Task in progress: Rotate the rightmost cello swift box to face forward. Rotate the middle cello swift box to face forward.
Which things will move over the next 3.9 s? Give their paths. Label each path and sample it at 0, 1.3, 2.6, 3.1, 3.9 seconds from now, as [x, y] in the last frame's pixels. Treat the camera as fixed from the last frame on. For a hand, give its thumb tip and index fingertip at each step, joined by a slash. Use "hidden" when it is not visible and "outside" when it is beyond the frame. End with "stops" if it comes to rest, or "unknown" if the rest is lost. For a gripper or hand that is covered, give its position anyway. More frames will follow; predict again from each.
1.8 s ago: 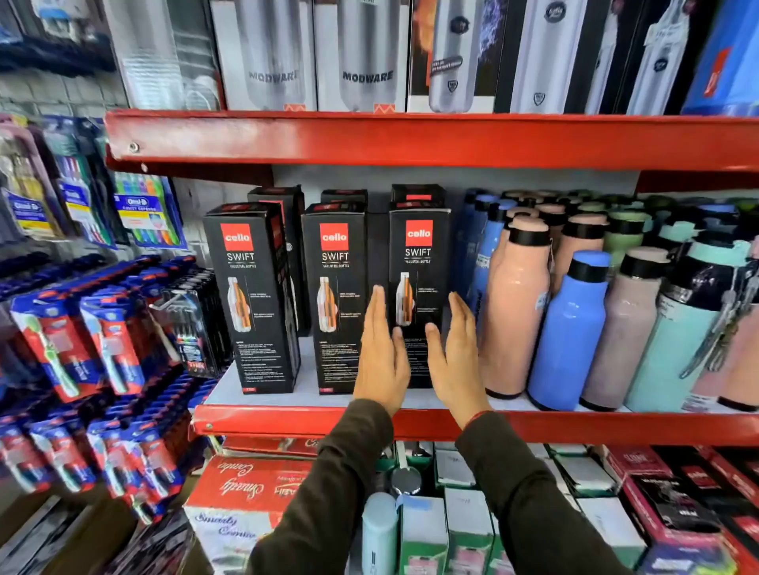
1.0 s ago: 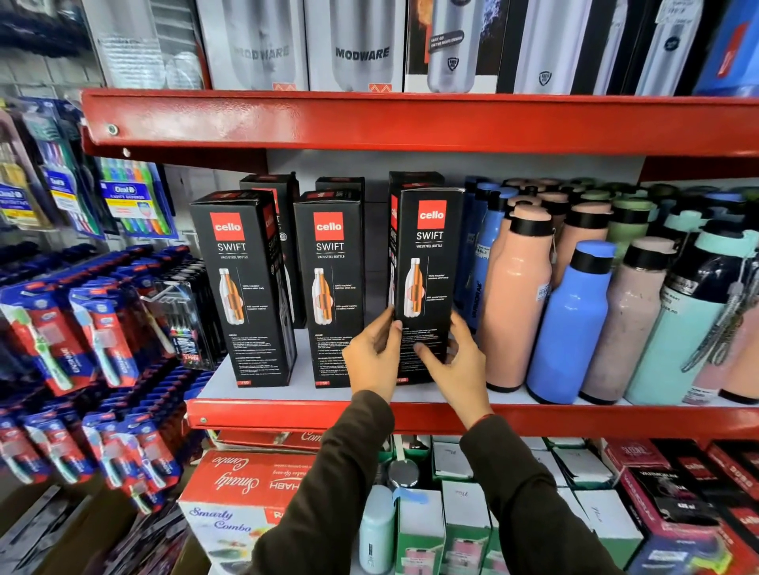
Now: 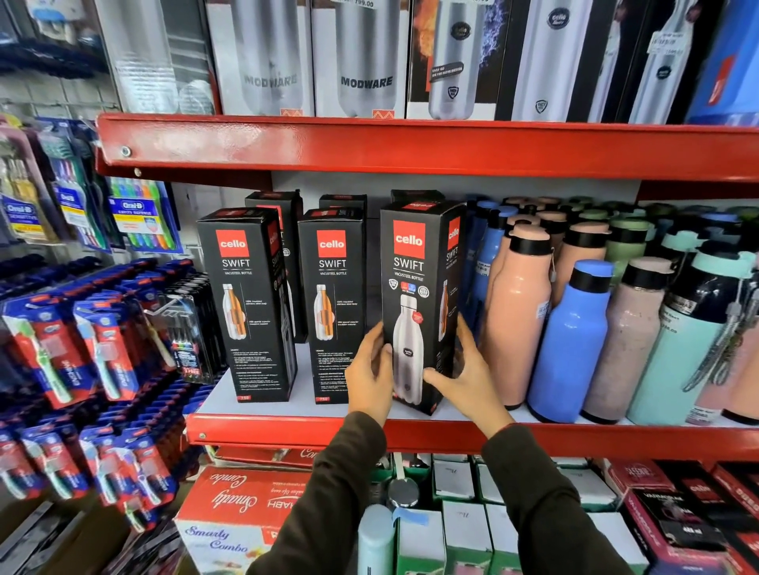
left hand: [387, 350]/[382, 323] [370, 355]/[366, 328] [287, 352]/[308, 345] [296, 353]/[299, 334] [305, 362]/[305, 338]
right hand: [422, 372]/[452, 311] [441, 357]/[455, 341] [305, 372]/[358, 337] [323, 375]/[360, 324] [350, 369]/[357, 326]

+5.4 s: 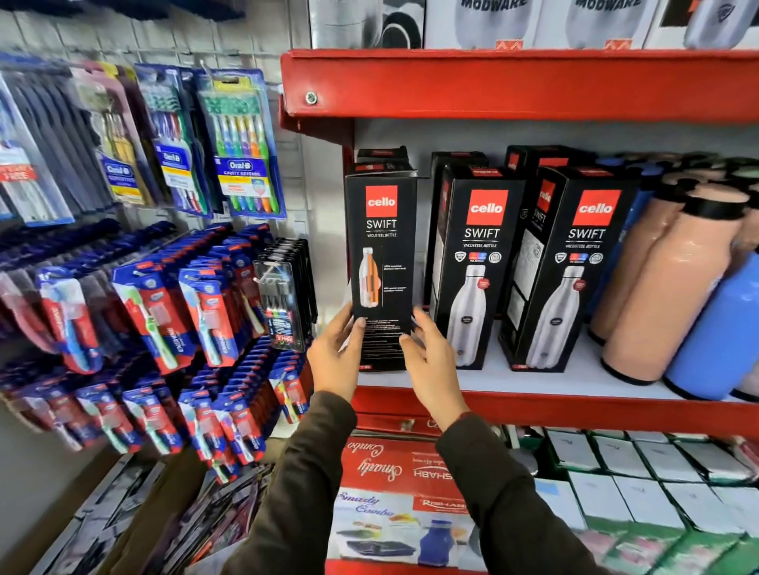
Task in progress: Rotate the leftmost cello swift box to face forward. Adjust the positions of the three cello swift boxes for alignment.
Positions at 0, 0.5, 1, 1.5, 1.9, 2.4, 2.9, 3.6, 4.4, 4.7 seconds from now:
left hand: [363, 323]/[352, 300] [334, 310]/[354, 306] [341, 310]/[339, 299] [355, 316]/[355, 302] [357, 317]/[356, 304] [354, 321]/[355, 310] [351, 336]/[353, 326] [352, 342]/[340, 320] [441, 317]/[437, 311] [444, 332]/[438, 326]
right hand: [404, 339]/[410, 308] [359, 335]/[396, 292] [374, 336]/[399, 284] [398, 331]/[409, 288] [401, 329]/[411, 288] [398, 321]/[405, 298] [399, 337]/[407, 312] [474, 330]/[478, 306] [493, 318]/[495, 307] [502, 335]/[502, 319]

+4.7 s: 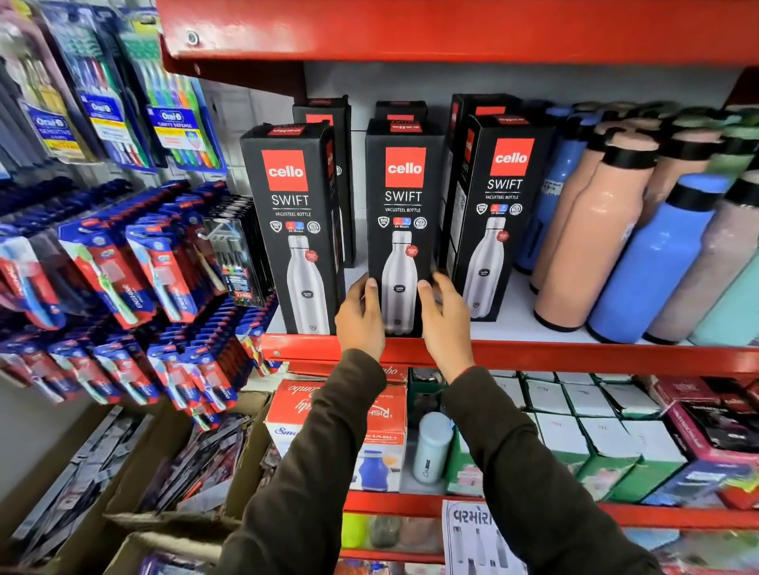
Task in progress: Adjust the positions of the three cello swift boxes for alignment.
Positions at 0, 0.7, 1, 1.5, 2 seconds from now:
black Cello Swift bottle box: [493, 221] [493, 221] [493, 221] [488, 224] [496, 239]
left hand: [370, 282]/[370, 277] [388, 298]/[380, 271] [476, 278]/[465, 244] [461, 280]/[459, 278] [465, 303]/[457, 298]
right hand: [424, 284]/[429, 270] [471, 295]/[477, 272] [513, 271]/[531, 250] [513, 276]/[513, 267] [522, 302]/[520, 288]

